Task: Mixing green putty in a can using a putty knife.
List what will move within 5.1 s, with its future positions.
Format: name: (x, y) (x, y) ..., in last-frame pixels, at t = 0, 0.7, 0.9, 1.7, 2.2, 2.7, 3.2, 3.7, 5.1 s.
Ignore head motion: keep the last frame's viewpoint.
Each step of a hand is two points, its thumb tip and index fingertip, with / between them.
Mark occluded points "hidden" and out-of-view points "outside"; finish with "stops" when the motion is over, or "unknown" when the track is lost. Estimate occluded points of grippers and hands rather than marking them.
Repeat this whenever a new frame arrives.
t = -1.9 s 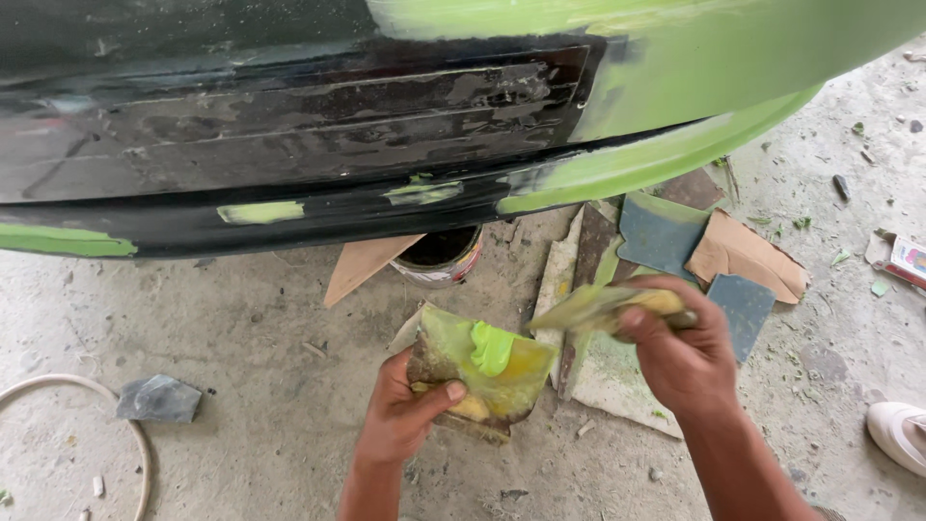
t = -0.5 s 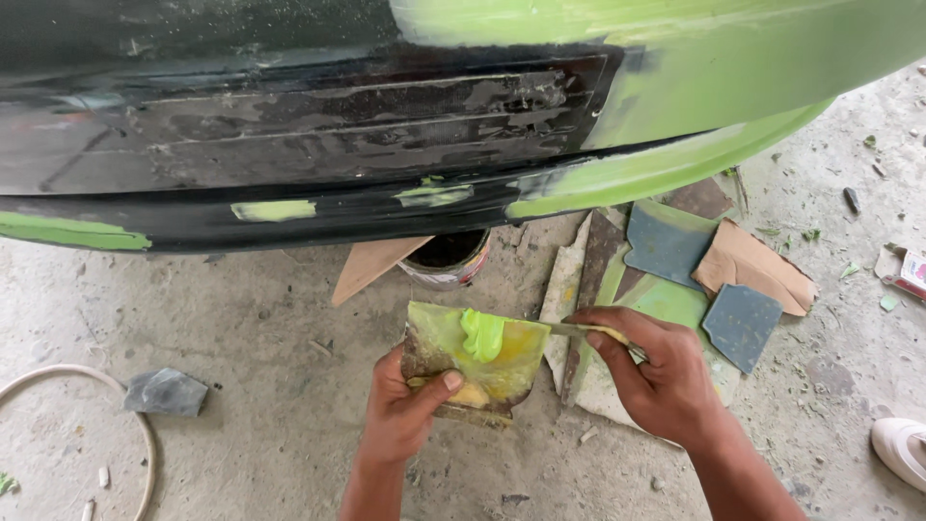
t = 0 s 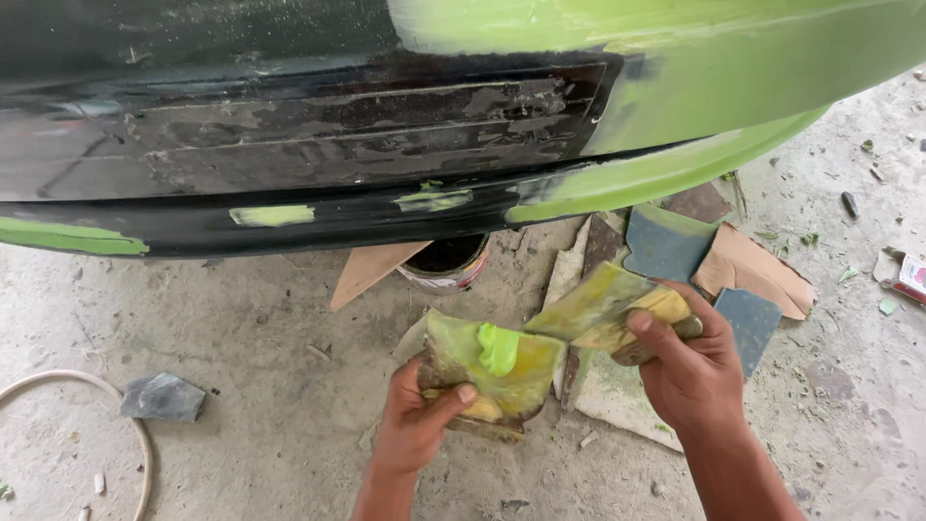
wide metal scraper with green putty blob: (486, 370) (485, 369) (523, 367) (529, 388) (489, 438) (433, 428) (431, 424) (423, 382) (385, 436)
metal putty scraper with yellowish grip: (615, 313) (640, 314) (669, 358) (609, 303) (523, 335) (580, 422) (557, 470) (565, 463) (547, 478)
left hand: (468, 383)/(470, 353) (466, 383)/(472, 351) (503, 378)/(514, 350) (503, 394)/(510, 353) (500, 417)/(515, 427) (429, 407)/(446, 418) (434, 406)/(449, 413) (408, 369)/(440, 352) (398, 406)/(409, 431)
right hand: (637, 321)/(635, 297) (642, 309)/(639, 262) (638, 333)/(601, 310) (621, 292)/(619, 267) (529, 318)/(541, 287) (576, 399)/(548, 340) (544, 475)/(476, 376) (561, 474)/(514, 365) (537, 503)/(473, 347)

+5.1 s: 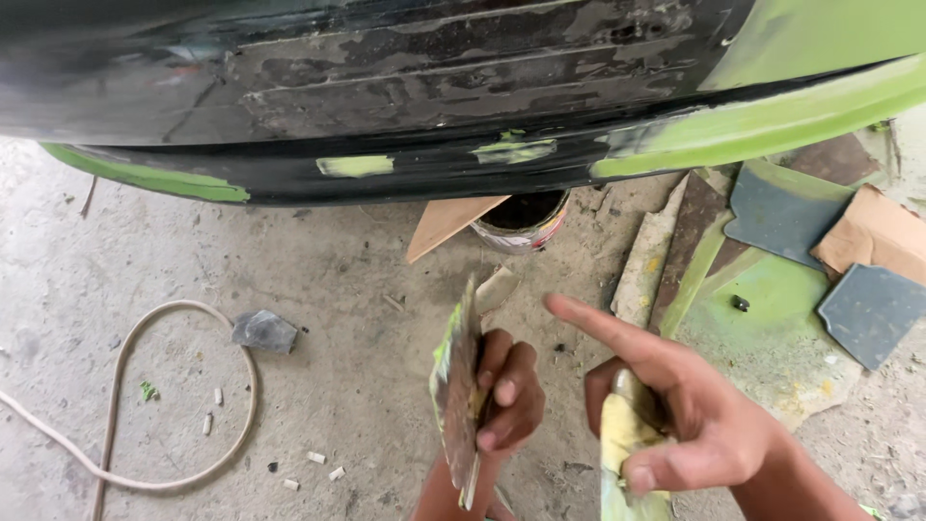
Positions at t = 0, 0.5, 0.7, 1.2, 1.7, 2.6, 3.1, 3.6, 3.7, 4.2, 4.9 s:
wide metal scraper with green putty blob: (460, 388) (508, 339) (514, 322) (562, 332) (585, 341) (526, 298) (532, 296) (525, 307) (545, 320) (574, 338) (578, 330)
metal putty scraper with yellowish grip: (634, 452) (689, 362) (688, 306) (636, 307) (704, 296) (593, 312) (600, 317) (649, 314) (690, 294) (702, 260) (661, 289)
left hand: (474, 360)/(483, 385) (488, 348)/(488, 316) (508, 349)/(494, 303) (571, 362)/(564, 316) (582, 366)/(584, 345) (540, 333)/(546, 302) (539, 343)/(529, 321) (533, 337)/(519, 304) (551, 350)/(544, 323) (560, 365)/(548, 313) (573, 370)/(557, 297)
right hand: (623, 475)/(556, 308) (700, 348)/(662, 249) (699, 302)/(716, 268) (630, 296)/(641, 269) (722, 316)/(717, 309) (624, 345)/(588, 306) (646, 362)/(595, 308) (679, 345)/(636, 314) (708, 331)/(688, 313) (715, 273)/(695, 267) (665, 324)/(647, 311)

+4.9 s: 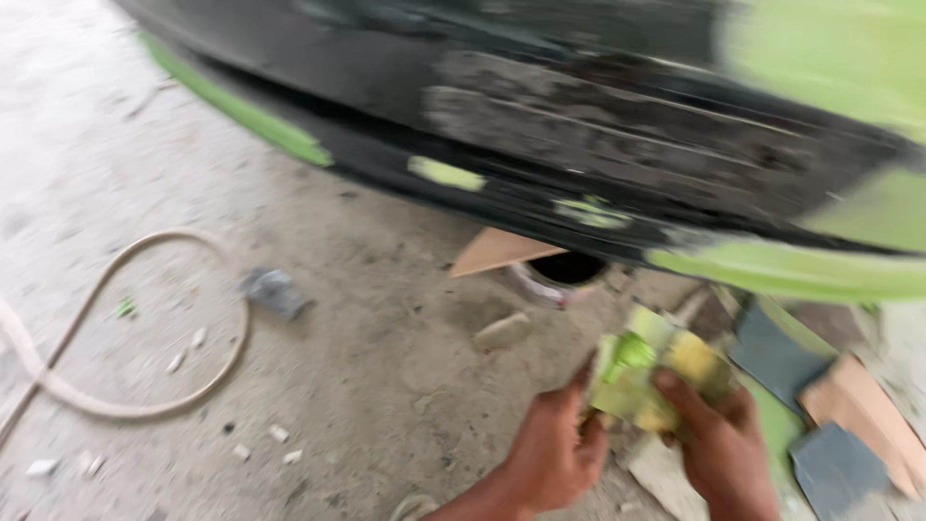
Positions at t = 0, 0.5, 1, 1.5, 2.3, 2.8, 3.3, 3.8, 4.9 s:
wide metal scraper with green putty blob: (613, 379) (571, 383) (614, 390) (561, 327) (574, 336) (593, 377) (573, 344) (620, 378) (583, 337)
metal putty scraper with yellowish grip: (674, 369) (672, 373) (696, 333) (608, 376) (622, 357) (690, 365) (711, 349) (716, 356) (650, 384)
left hand: (599, 414)/(601, 344) (573, 408)/(583, 367) (573, 415)/(586, 365) (563, 371)/(578, 346) (555, 372)/(571, 341) (583, 403)/(588, 365) (572, 373)/(566, 335) (616, 408)/(625, 381) (575, 379)/(577, 379)
right hand: (669, 402)/(657, 384) (714, 448)/(676, 390) (724, 371)/(698, 333) (645, 412)/(620, 359) (653, 412)/(623, 352) (726, 386)/(690, 370) (718, 355)/(712, 368) (701, 368)/(705, 380) (693, 432)/(652, 375)

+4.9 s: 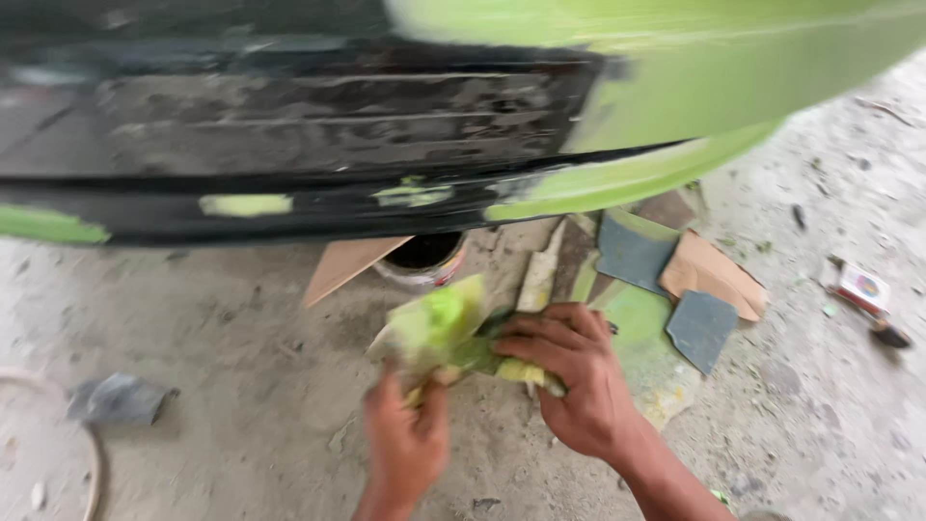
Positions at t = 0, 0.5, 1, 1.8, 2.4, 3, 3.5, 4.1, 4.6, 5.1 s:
wide metal scraper with green putty blob: (430, 333) (358, 396) (325, 424) (396, 393) (399, 395) (398, 395) (402, 391) (421, 344) (393, 338) (397, 342)
metal putty scraper with yellowish grip: (499, 355) (603, 264) (589, 221) (589, 168) (573, 218) (547, 200) (563, 183) (491, 329) (555, 260) (529, 217)
right hand: (548, 384)/(497, 346) (614, 269)/(611, 273) (598, 223)/(593, 226) (609, 167)/(596, 153) (584, 232)/(576, 219) (565, 194)/(545, 184) (588, 177)/(566, 180) (519, 360)/(484, 326) (580, 261)/(571, 259) (555, 216)/(546, 217)

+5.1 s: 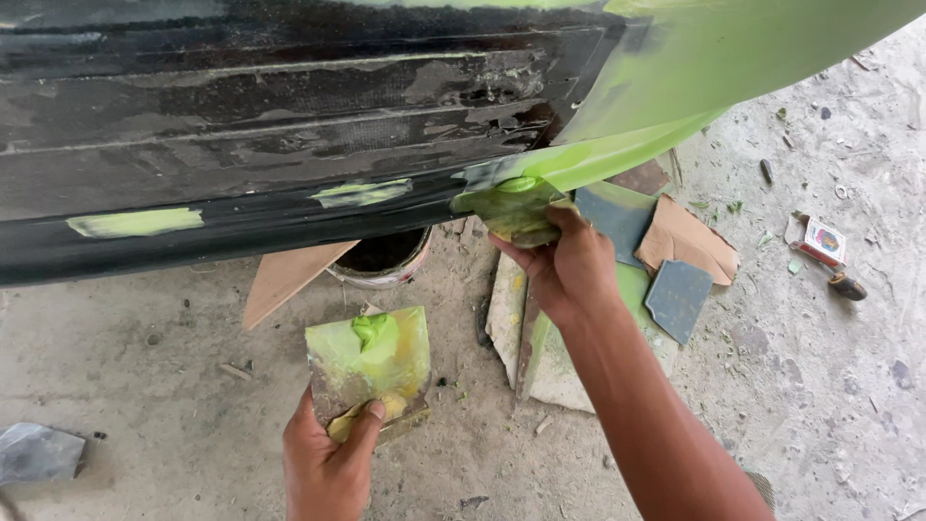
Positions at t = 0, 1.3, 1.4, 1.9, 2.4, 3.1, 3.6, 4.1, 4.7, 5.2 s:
wide metal scraper with green putty blob: (369, 370) (374, 374) (378, 374) (380, 374) (377, 376) (372, 375) (382, 385) (363, 371) (323, 402) (328, 402)
metal putty scraper with yellowish grip: (517, 211) (478, 208) (484, 189) (504, 196) (454, 227) (472, 189) (516, 335) (497, 370) (517, 250) (485, 208)
left hand: (376, 402)/(362, 364) (375, 406)/(364, 367) (379, 406)/(370, 370) (379, 407)/(368, 364) (376, 406)/(367, 367) (371, 407)/(356, 359) (379, 421)/(385, 380) (371, 413)/(368, 390) (326, 433)/(299, 404) (334, 434)/(303, 404)
right hand: (548, 210)/(536, 209) (512, 198)/(491, 201) (512, 175)/(501, 170) (539, 194)/(514, 191) (483, 227)/(468, 227) (510, 186)/(488, 189) (542, 366)/(519, 327) (535, 391)/(477, 381) (485, 287)/(504, 237) (439, 243)/(456, 206)

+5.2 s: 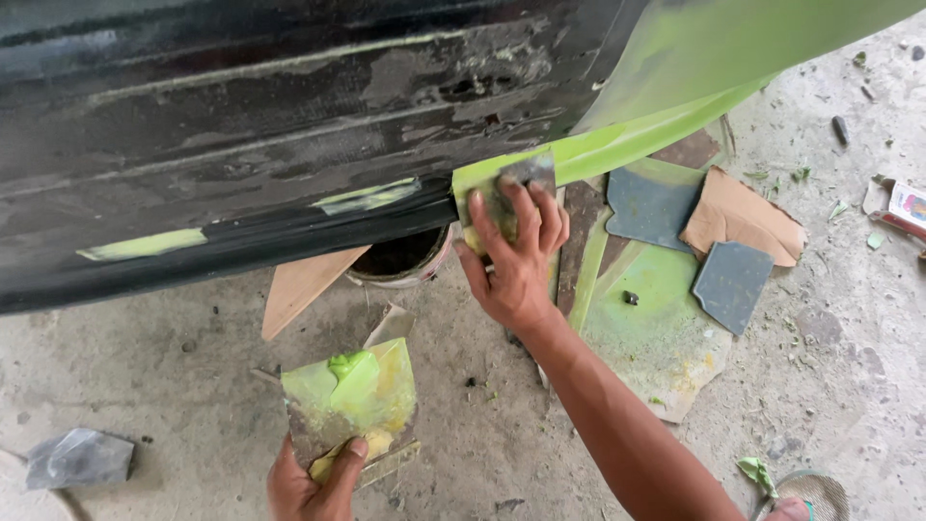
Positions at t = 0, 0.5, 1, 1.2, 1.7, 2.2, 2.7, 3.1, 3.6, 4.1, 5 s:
wide metal scraper with green putty blob: (352, 408) (358, 406) (361, 407) (363, 404) (367, 404) (370, 402) (371, 408) (389, 400) (381, 407) stops
metal putty scraper with yellowish grip: (503, 200) (553, 187) (598, 168) (620, 169) (649, 144) (647, 161) (638, 162) (526, 210) (502, 204) (513, 198) (608, 161)
left hand: (359, 442)/(328, 410) (366, 440)/(339, 409) (370, 441)/(345, 413) (372, 440)/(343, 408) (378, 438)/(347, 402) (382, 436)/(337, 410) (379, 441)/(348, 415) (394, 433)/(369, 396) (384, 436)/(365, 403) (387, 433)/(368, 402) (386, 439)/(361, 411)
right hand: (455, 241)/(471, 200) (507, 229)/(527, 185) (549, 202)/(569, 158) (569, 210)/(594, 166) (599, 185)/(622, 139) (604, 204)/(622, 160) (592, 205)/(611, 161) (478, 252)/(493, 217) (453, 247)/(459, 214) (465, 242)/(473, 205) (559, 208)/(574, 165)

